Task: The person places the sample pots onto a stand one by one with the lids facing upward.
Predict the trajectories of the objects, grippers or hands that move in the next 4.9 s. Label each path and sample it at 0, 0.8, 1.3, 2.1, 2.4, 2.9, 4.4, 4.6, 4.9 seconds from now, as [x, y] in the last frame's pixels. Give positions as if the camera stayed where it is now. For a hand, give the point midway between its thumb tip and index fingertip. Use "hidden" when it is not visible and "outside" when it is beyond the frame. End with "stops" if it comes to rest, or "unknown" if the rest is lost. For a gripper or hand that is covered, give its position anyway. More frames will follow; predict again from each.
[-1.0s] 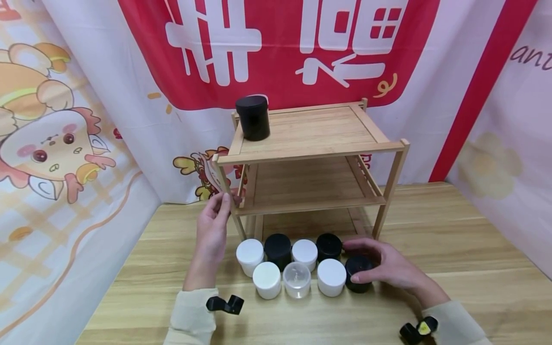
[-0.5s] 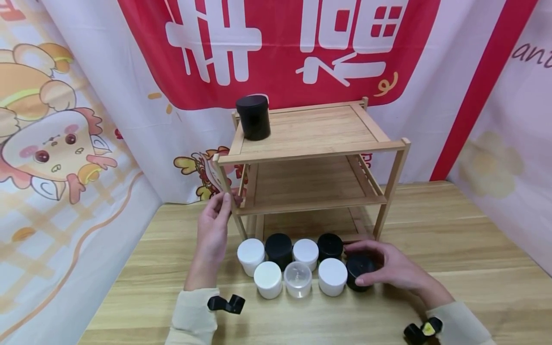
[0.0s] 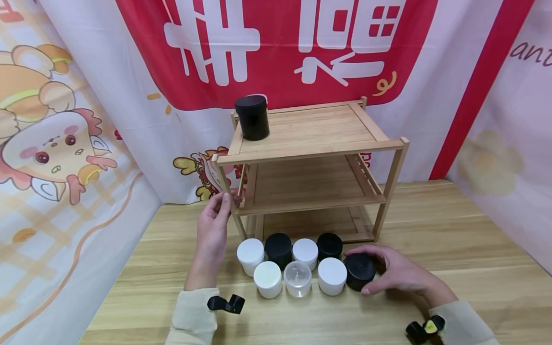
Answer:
black lidded sample pot: [360, 272] [360, 270] [359, 269] [365, 246] [369, 241] [362, 238] [342, 188] [339, 180] [333, 172]
right hand: [349, 269] [351, 267] [352, 264] [356, 242] [359, 235] [353, 233] [334, 178] [331, 171] [327, 162]

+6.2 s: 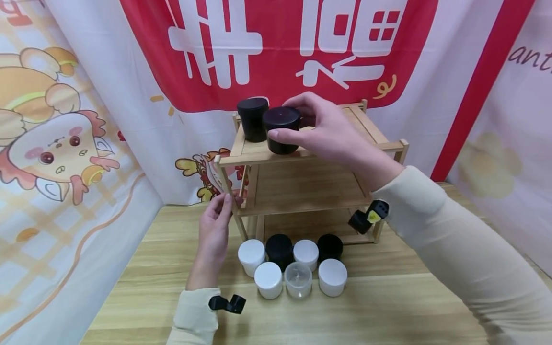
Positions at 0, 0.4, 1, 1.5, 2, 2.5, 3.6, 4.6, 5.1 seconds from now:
black lidded sample pot: [282, 130] [272, 131] [265, 137] [260, 136] [256, 136] stops
right hand: [276, 122] [266, 122] [258, 126] [254, 126] [252, 125] [249, 125] [267, 109] [329, 210] [335, 222]

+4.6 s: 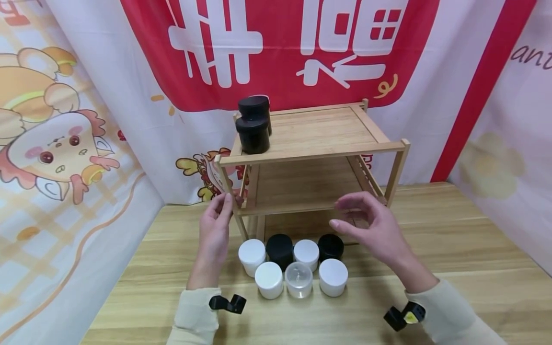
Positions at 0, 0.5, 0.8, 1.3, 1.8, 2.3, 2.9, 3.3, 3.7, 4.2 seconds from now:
right hand: [330, 210] [336, 222] [335, 228] [332, 236] [329, 242] [327, 246] [329, 243] stops

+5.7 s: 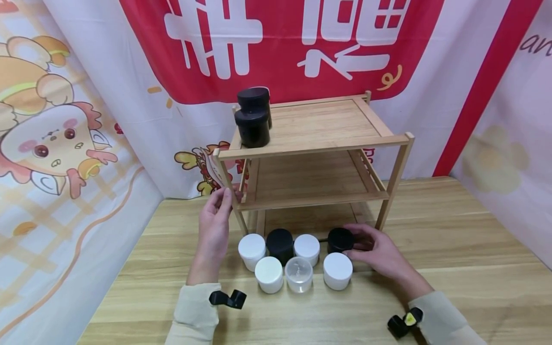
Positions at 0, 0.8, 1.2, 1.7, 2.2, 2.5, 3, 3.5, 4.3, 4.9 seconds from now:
black lidded sample pot: [340, 241] [351, 231] [350, 219] [353, 203] [352, 192] [349, 177] [350, 156] [351, 146] [340, 117] [327, 102]
right hand: [340, 239] [351, 225] [350, 211] [356, 194] [354, 181] [351, 165] [351, 144] [354, 133] [341, 103] [327, 87]

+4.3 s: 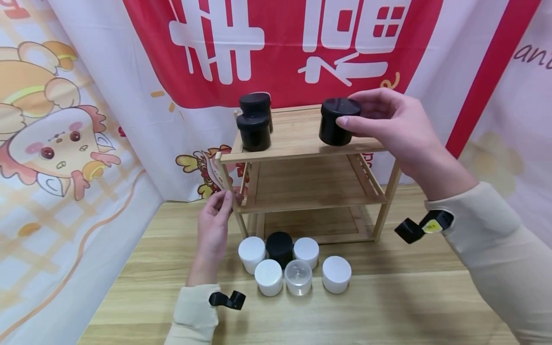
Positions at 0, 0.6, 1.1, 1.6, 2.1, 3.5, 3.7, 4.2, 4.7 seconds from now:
black lidded sample pot: [339, 122] [327, 107] [310, 103] [300, 107] [296, 109] [286, 111] [287, 111] [285, 108] [283, 107]
right hand: [341, 109] [326, 93] [309, 89] [299, 93] [295, 96] [288, 103] [288, 102] [287, 101] [283, 101]

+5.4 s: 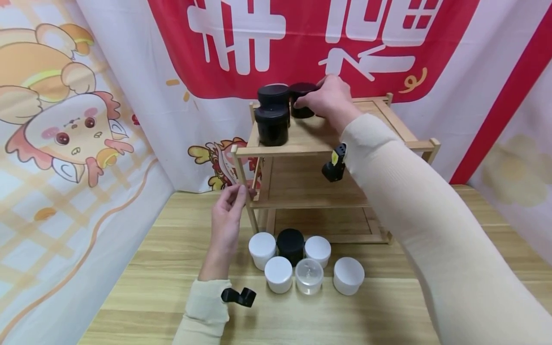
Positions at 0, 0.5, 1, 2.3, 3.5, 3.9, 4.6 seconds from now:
right hand: [303, 95] [320, 88] [343, 93] [358, 218] [342, 245] [340, 248] [338, 254]

